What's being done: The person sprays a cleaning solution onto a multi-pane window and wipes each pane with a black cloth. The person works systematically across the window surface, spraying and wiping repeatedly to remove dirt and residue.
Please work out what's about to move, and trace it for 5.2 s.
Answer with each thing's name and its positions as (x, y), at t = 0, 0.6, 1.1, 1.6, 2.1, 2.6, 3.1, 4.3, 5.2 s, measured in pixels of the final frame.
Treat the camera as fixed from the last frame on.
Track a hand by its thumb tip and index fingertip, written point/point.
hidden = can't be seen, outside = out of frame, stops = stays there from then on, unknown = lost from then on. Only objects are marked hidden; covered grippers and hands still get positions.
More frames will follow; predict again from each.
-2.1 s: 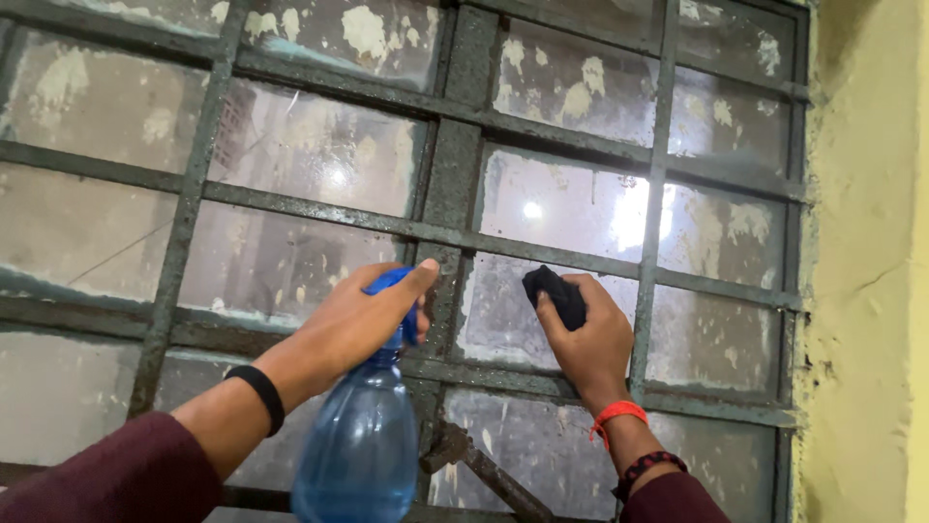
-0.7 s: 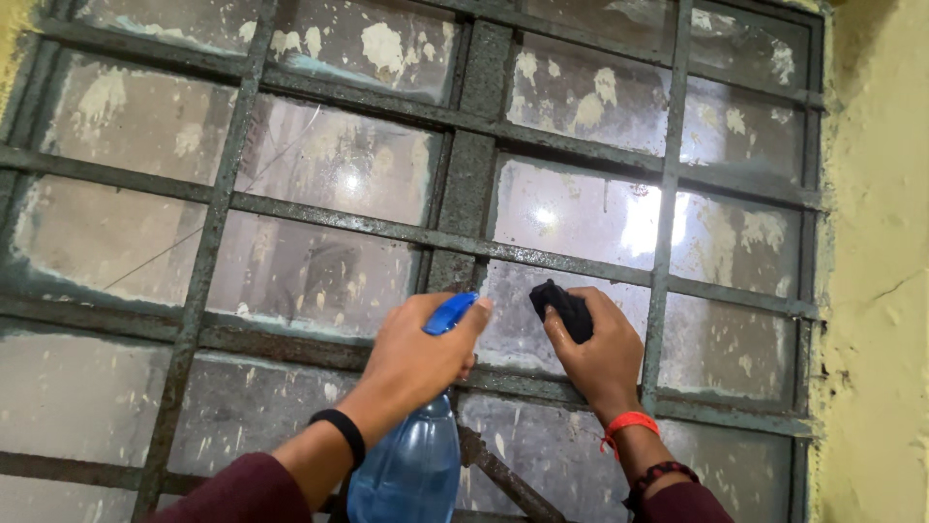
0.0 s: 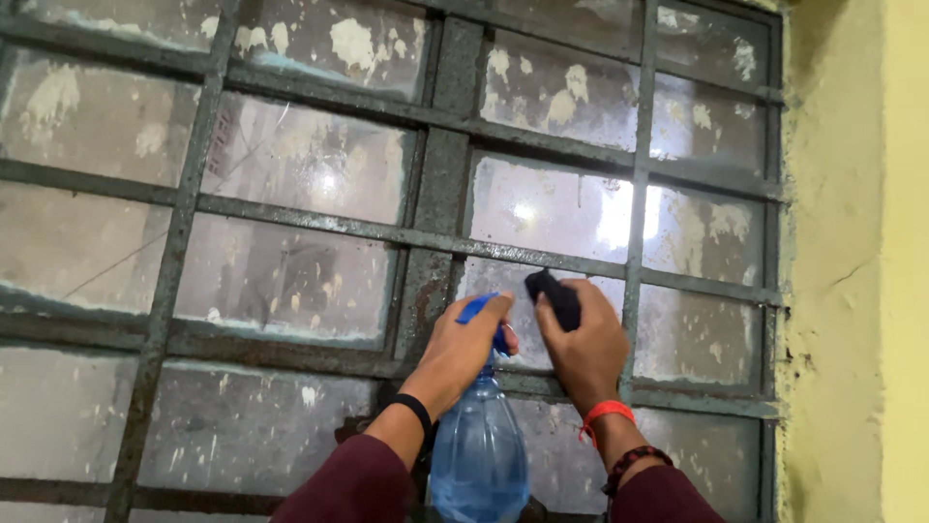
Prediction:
blue spray bottle: (479, 424) (466, 448) (474, 452) (465, 447) (479, 434) stops
black cloth: (553, 296) (548, 305) (549, 308) (550, 309) (550, 308) (519, 324) (523, 323) (523, 321) (561, 296)
left hand: (507, 294)/(509, 321) (519, 330)/(491, 343) (520, 349)/(475, 346) (524, 323)/(472, 349) (529, 318)/(481, 336) (520, 331)/(481, 339) (517, 333)/(480, 335) (512, 341)/(482, 343) (519, 330)/(483, 340)
right hand: (543, 298)/(561, 289) (534, 312)/(553, 296) (538, 309)/(555, 297) (536, 310)/(555, 300) (534, 316)/(555, 303) (518, 328)/(525, 307) (512, 331)/(520, 313) (513, 331)/(528, 310) (536, 307)/(553, 292)

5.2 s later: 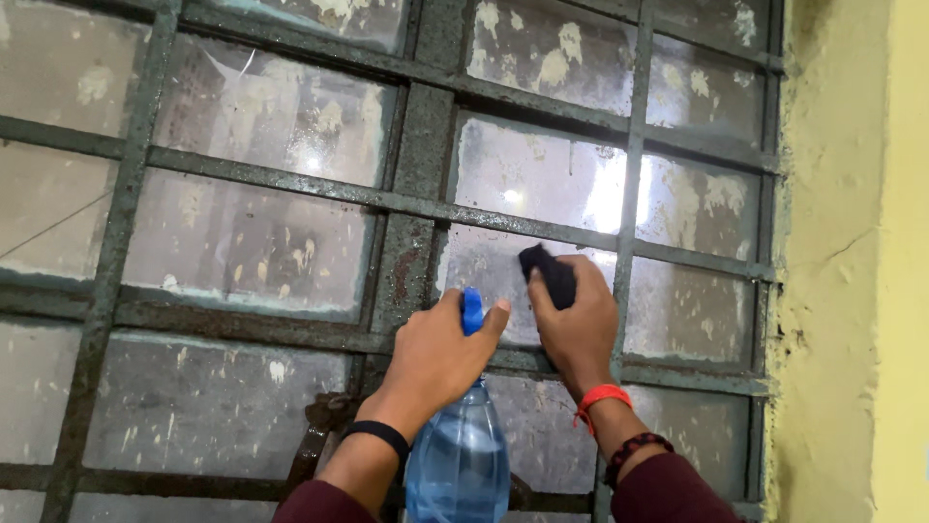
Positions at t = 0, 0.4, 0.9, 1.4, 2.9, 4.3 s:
blue spray bottle: (460, 424) (459, 428) (463, 427) (464, 427) (459, 429) (410, 304)
black cloth: (549, 275) (528, 287) (526, 292) (520, 323) (532, 313) (708, 355)
left hand: (504, 309)/(466, 320) (498, 312)/(464, 318) (495, 315)/(464, 320) (498, 315)/(467, 318) (494, 313)/(465, 319) (495, 205)/(472, 229)
right hand: (522, 285)/(540, 270) (512, 298)/(527, 277) (505, 309)/(519, 287) (506, 335)/(518, 310) (523, 322)/(544, 305) (720, 323)/(744, 333)

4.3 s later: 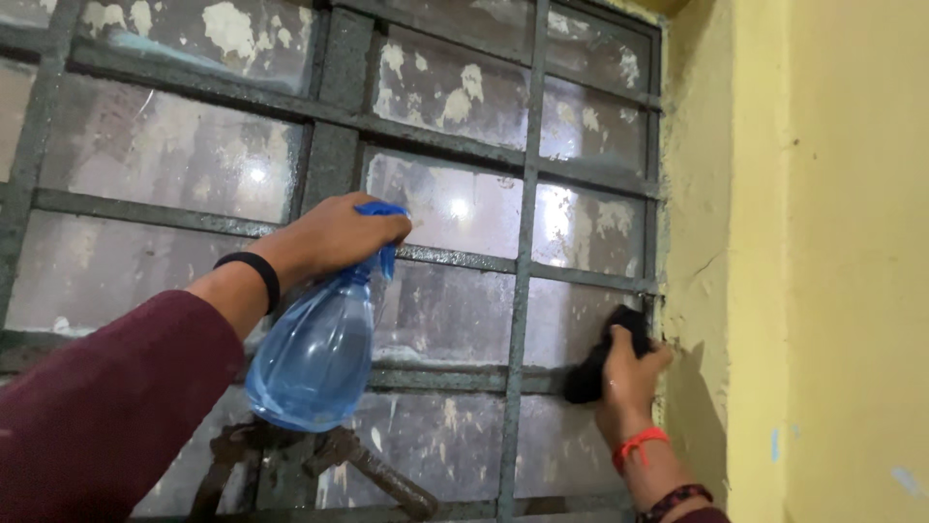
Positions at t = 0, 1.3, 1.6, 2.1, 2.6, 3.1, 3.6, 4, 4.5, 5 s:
blue spray bottle: (325, 323) (346, 317) (342, 320) (349, 308) (347, 312) (341, 326) (354, 333) stops
black cloth: (607, 353) (432, 295) (408, 299) (410, 342) (453, 286) (447, 301) (430, 293) (477, 301) (492, 283) (499, 292)
left hand: (403, 228)/(386, 248) (400, 232)/(393, 249) (394, 228)/(394, 251) (401, 220)/(406, 243) (397, 216)/(396, 241) stops
right hand: (614, 325)/(636, 332) (431, 318)/(433, 279) (400, 316)/(415, 286) (401, 351)/(416, 300) (457, 307)/(467, 268) (448, 331)/(474, 287) (438, 342)/(410, 304) (450, 342)/(467, 287) (478, 320)/(478, 302) (478, 322)/(483, 305)

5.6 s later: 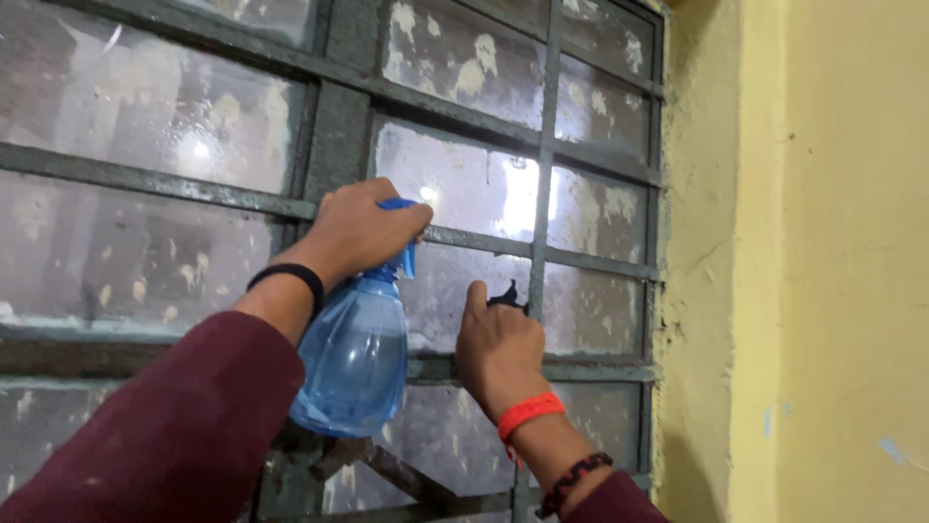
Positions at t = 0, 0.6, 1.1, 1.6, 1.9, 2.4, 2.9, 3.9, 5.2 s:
blue spray bottle: (360, 325) (360, 328) (362, 337) (362, 347) (362, 350) (382, 425) (426, 441) (438, 426) (465, 448)
black cloth: (508, 301) (542, 276) (573, 294) (564, 298) (554, 313) (562, 339) (558, 338) (558, 338) (554, 350)
left hand: (419, 217)/(398, 228) (421, 217)/(393, 218) (426, 226)/(399, 223) (434, 241)/(407, 240) (435, 253)/(409, 240) (453, 314)/(429, 306) (469, 339)/(453, 345) (489, 338)/(502, 347) (516, 354)/(504, 363)
right hand: (482, 326)/(484, 308) (545, 258)/(578, 226) (559, 323)/(566, 286) (556, 306)/(563, 276) (549, 329)/(552, 298) (579, 360)/(555, 329) (579, 362)/(549, 336) (553, 358)/(556, 310) (548, 365)/(546, 331)

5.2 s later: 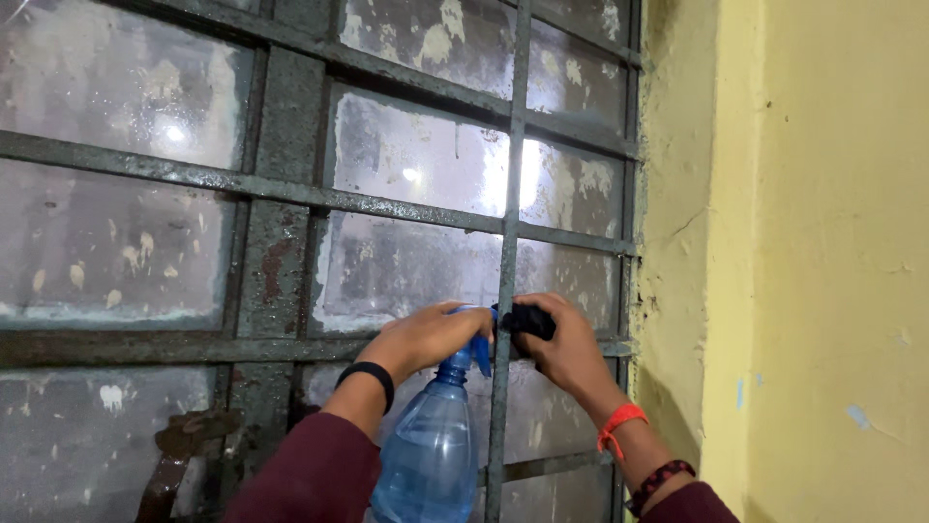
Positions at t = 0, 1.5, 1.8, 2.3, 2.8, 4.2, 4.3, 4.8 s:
blue spray bottle: (436, 423) (354, 378) (342, 383) (342, 390) (342, 390) (344, 392) (341, 393) (347, 398)
black cloth: (527, 323) (556, 271) (529, 266) (538, 272) (537, 273) (539, 278) (538, 281) (537, 285)
left hand: (486, 328)/(476, 337) (375, 263)/(399, 278) (383, 270)/(404, 285) (390, 277)/(407, 297) (392, 276)/(408, 296) (395, 278)/(412, 297) stops
right hand: (521, 338)/(519, 303) (548, 282)/(563, 258) (520, 277)/(534, 251) (526, 280)/(546, 261) (522, 281)/(546, 267) (525, 284)/(548, 276) stops

